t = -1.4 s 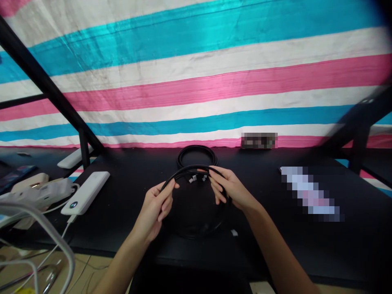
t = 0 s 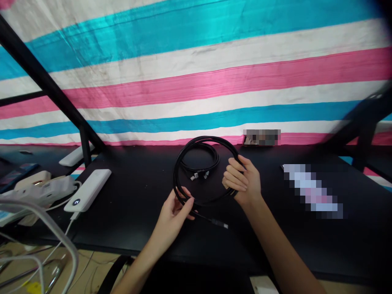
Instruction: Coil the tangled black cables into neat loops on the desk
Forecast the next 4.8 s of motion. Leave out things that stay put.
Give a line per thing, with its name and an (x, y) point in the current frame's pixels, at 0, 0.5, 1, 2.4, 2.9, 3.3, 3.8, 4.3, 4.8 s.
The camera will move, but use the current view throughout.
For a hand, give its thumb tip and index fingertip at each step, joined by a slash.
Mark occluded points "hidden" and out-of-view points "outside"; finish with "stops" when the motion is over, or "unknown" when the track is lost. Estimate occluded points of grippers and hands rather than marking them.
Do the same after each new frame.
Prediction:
black cable with connectors: (207, 174) (206, 175) (201, 175) (196, 186) (202, 190) (198, 192) (199, 194) (201, 198) (197, 200)
left hand: (195, 196)/(189, 195) (200, 204)/(194, 198) (183, 200)/(179, 201) (163, 199)/(158, 197) (171, 180)/(184, 186) (175, 181)/(176, 169) (177, 183)/(177, 167) (179, 180)/(186, 192) (182, 172)/(188, 193)
right hand: (236, 156)/(245, 172) (236, 159)/(245, 177) (233, 162)/(244, 183) (222, 170)/(237, 187) (219, 170)/(234, 186) (216, 161)/(205, 166) (212, 163)/(203, 161) (210, 165)/(203, 166) (208, 168)/(203, 174)

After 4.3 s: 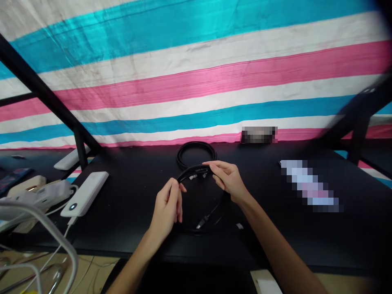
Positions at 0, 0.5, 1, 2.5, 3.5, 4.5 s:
black cable with connectors: (200, 198) (196, 200) (187, 196) (197, 194) (195, 193) (199, 183)
left hand: (177, 180)/(185, 192) (179, 172)/(186, 193) (162, 172)/(156, 200) (173, 190)/(176, 208) (173, 182)/(178, 183) (185, 197)/(185, 201)
right hand: (208, 164)/(200, 166) (206, 167)/(201, 173) (203, 178)/(203, 181) (216, 165)/(222, 181) (215, 163)/(216, 179) (230, 154)/(226, 172)

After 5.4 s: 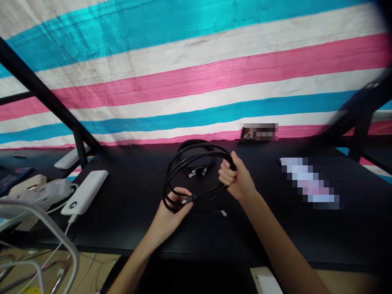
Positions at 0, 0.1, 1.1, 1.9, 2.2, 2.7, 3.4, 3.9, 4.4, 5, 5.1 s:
black cable with connectors: (198, 177) (197, 177) (195, 178) (195, 173) (194, 182) (191, 190) (197, 193) (188, 197) (193, 184) (194, 178) (186, 179)
left hand: (193, 203)/(191, 197) (192, 202)/(190, 195) (187, 194)/(186, 200) (170, 193)/(162, 181) (174, 195)/(151, 172) (172, 189)/(178, 191) (175, 182)/(181, 193) (175, 184)/(180, 178) (170, 186)/(159, 175) (175, 186)/(180, 203) (171, 188)/(171, 210)
right hand: (231, 150)/(228, 168) (230, 150)/(227, 168) (226, 151)/(223, 167) (230, 150)/(227, 166) (221, 161)/(220, 176) (211, 169)/(212, 180) (203, 170)/(198, 167) (204, 172)/(198, 183) (223, 164)/(233, 183) (215, 164)/(227, 179) (201, 169)/(215, 179)

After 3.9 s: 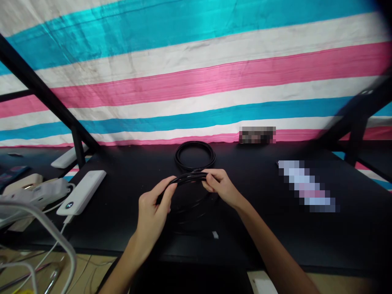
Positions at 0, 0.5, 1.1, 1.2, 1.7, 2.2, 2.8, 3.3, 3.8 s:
black cable with connectors: (186, 198) (191, 185) (193, 179) (184, 181) (186, 162) (197, 153) (196, 152) (193, 155) (193, 155)
left hand: (173, 186)/(178, 180) (168, 187)/(158, 176) (173, 187)/(178, 205) (169, 189)/(169, 212) (178, 170)/(178, 183) (186, 158)/(187, 162) (191, 157)/(190, 161) (191, 161)/(192, 170) (190, 174)/(190, 176)
right hand: (202, 174)/(197, 185) (222, 166)/(231, 186) (213, 166)/(225, 181) (200, 171)/(214, 181) (199, 169)/(198, 175) (207, 159)/(210, 154) (209, 161)/(210, 155) (207, 160)/(208, 156) (210, 161)/(208, 159)

